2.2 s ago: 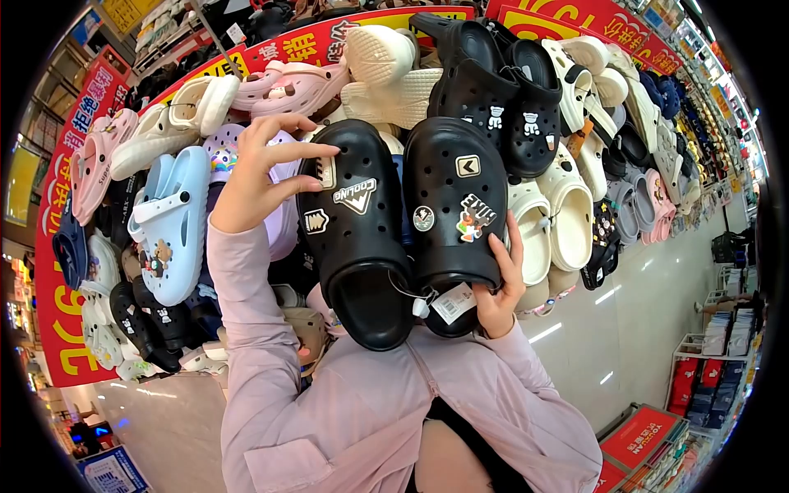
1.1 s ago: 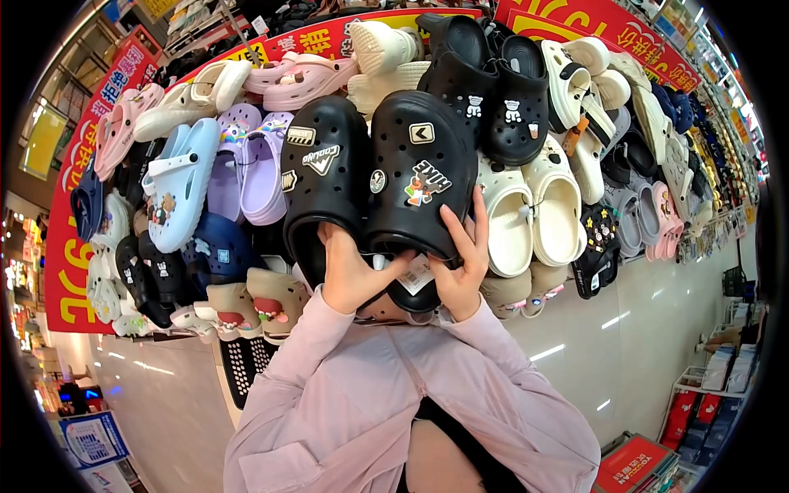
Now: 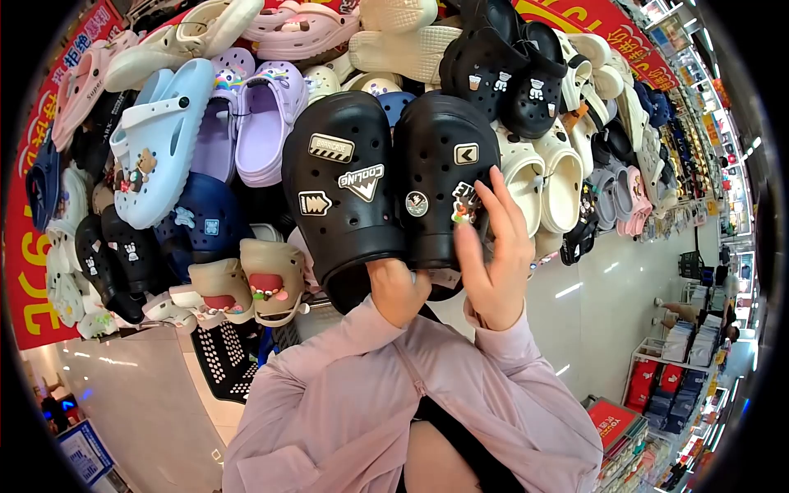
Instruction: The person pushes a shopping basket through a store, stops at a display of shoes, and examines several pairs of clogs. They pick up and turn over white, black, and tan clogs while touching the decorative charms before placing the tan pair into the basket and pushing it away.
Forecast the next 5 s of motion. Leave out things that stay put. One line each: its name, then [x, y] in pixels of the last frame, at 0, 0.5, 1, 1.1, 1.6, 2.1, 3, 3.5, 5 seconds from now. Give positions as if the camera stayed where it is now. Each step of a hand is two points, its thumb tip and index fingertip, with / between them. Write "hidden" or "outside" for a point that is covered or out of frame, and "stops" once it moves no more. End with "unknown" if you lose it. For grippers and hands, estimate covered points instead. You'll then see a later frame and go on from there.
black clogs with hiking charms: [394, 191] [391, 191] [392, 192] [392, 192] [387, 195] [368, 202] [313, 173] [316, 176] outside
left hand: [416, 253]/[388, 216] [407, 253]/[383, 217] [409, 255]/[387, 221] [410, 256]/[386, 221] [400, 259]/[372, 222] [383, 263]/[353, 224] [326, 209]/[301, 182] [327, 204]/[295, 179] [365, 265]/[351, 248]
right hand: [453, 233]/[482, 189] [456, 221]/[484, 191] [479, 224]/[477, 194] [481, 226]/[476, 198] [445, 236]/[474, 230] [422, 250]/[446, 231] [360, 115]/[381, 100] [372, 125]/[390, 101] [410, 12]/outside

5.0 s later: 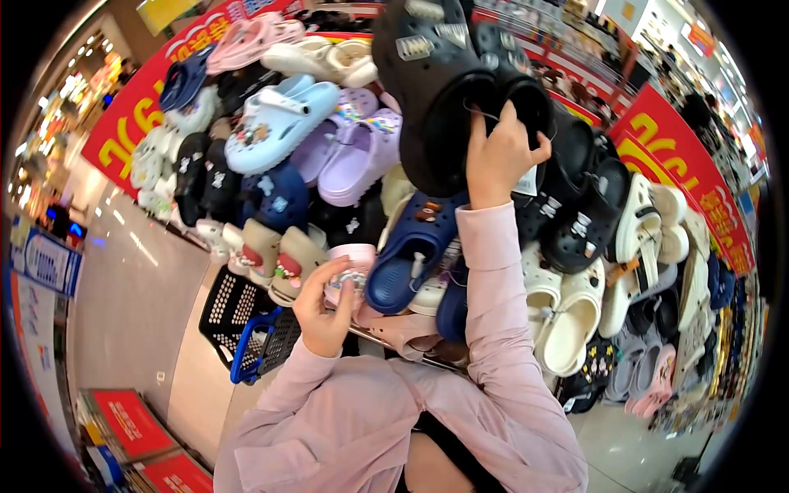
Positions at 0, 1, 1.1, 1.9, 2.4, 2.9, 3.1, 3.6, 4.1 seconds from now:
black clogs with hiking charms: [466, 92] [416, 124] stops
black shopping basket with blue handle: [249, 323] [211, 324] [204, 326] [171, 287] [159, 271] [132, 238] stops
black clogs with bunny charms: [206, 176] [206, 176] [206, 176] [206, 176] [206, 176] [206, 176] [208, 174] [214, 165] [198, 148]
left hand: [348, 282]/[344, 264] [248, 363]/[244, 364] [245, 361]/[242, 362] [196, 319]/[192, 323] [188, 320]/[184, 321] [170, 216]/[162, 201] [186, 200]/[170, 176] [186, 190]/[177, 174] [161, 173]/[159, 154]
right hand: [474, 115]/[501, 107] [210, 332]/[190, 310] [227, 334]/[208, 315] [194, 314]/[195, 310] [162, 282]/[161, 275] [185, 184]/[195, 149] [195, 200]/[205, 165] [206, 199]/[206, 174] [183, 174]/[176, 160]

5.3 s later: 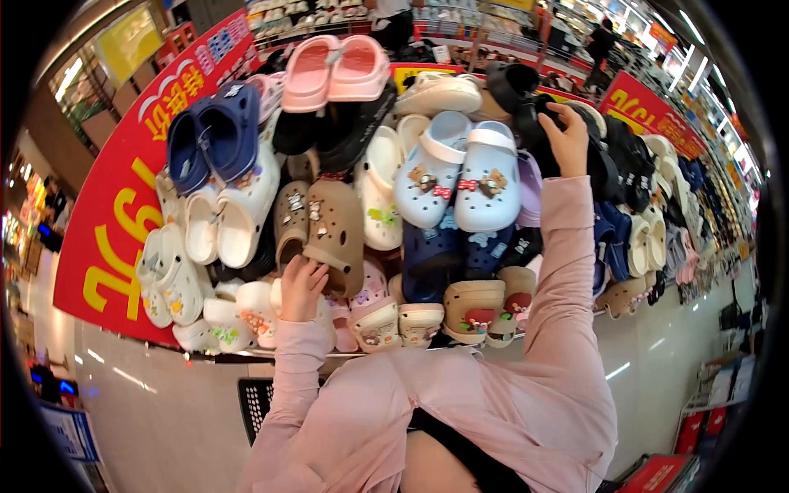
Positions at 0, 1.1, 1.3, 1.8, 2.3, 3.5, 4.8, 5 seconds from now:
tan clogs with bunny charms: [318, 232] [316, 201] [292, 231] [294, 288] [279, 281] [286, 256] [293, 260] [296, 259]
left hand: [308, 263]/[298, 255] [296, 270]/[291, 214] [292, 297]/[274, 248] [313, 327]/[301, 311] [298, 305]/[278, 290] [309, 287]/[289, 268] [309, 304]/[297, 287] [311, 303]/[297, 285]
right hand: [541, 116]/[550, 105] [446, 288]/[446, 262] [357, 323]/[349, 256] [347, 314]/[338, 274] [324, 304]/[309, 288] [286, 296]/[270, 268] [306, 302]/[293, 291] [303, 319]/[291, 312]

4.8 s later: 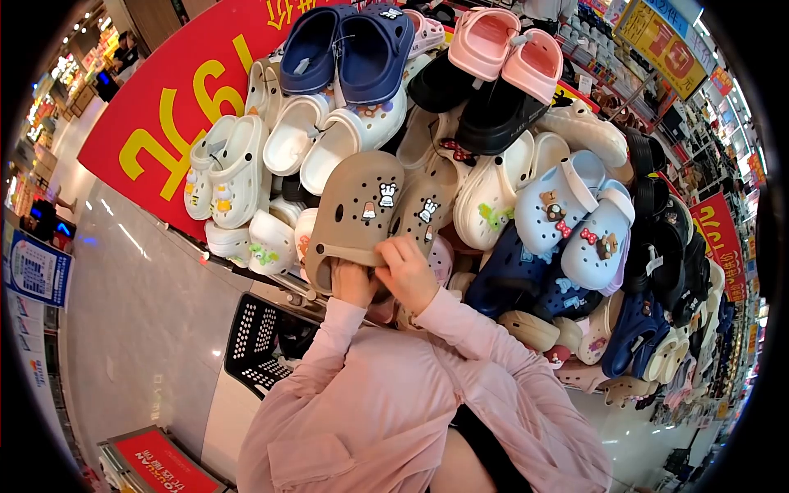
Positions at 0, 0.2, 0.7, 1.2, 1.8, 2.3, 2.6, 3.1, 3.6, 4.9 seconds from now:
tan clogs with bunny charms: [382, 216] [384, 215] [382, 217] [385, 214] [394, 221] [401, 217] [409, 217] [341, 184] [305, 192] [271, 208]
cream clogs with red bow charms: [434, 142] [434, 142] [434, 142] [434, 142] [434, 142] [434, 142] [434, 142] [434, 142] [440, 162] [442, 164]
left hand: [376, 266]/[373, 244] [376, 264]/[372, 241] [386, 263]/[376, 232] [380, 256]/[355, 223] [384, 274]/[361, 245] [381, 264]/[366, 236] [377, 252]/[368, 224] [348, 237]/[296, 209] [319, 237]/[260, 219] [276, 246]/[235, 230]
right hand: [385, 268]/[379, 253] [372, 284]/[365, 273] [429, 250]/[441, 233] [450, 261]/[457, 241] [467, 286]/[493, 255] [484, 272]/[491, 253] [488, 268]/[490, 252] [522, 227]/[544, 203] [430, 195]/[437, 171] [446, 135]/[448, 141]

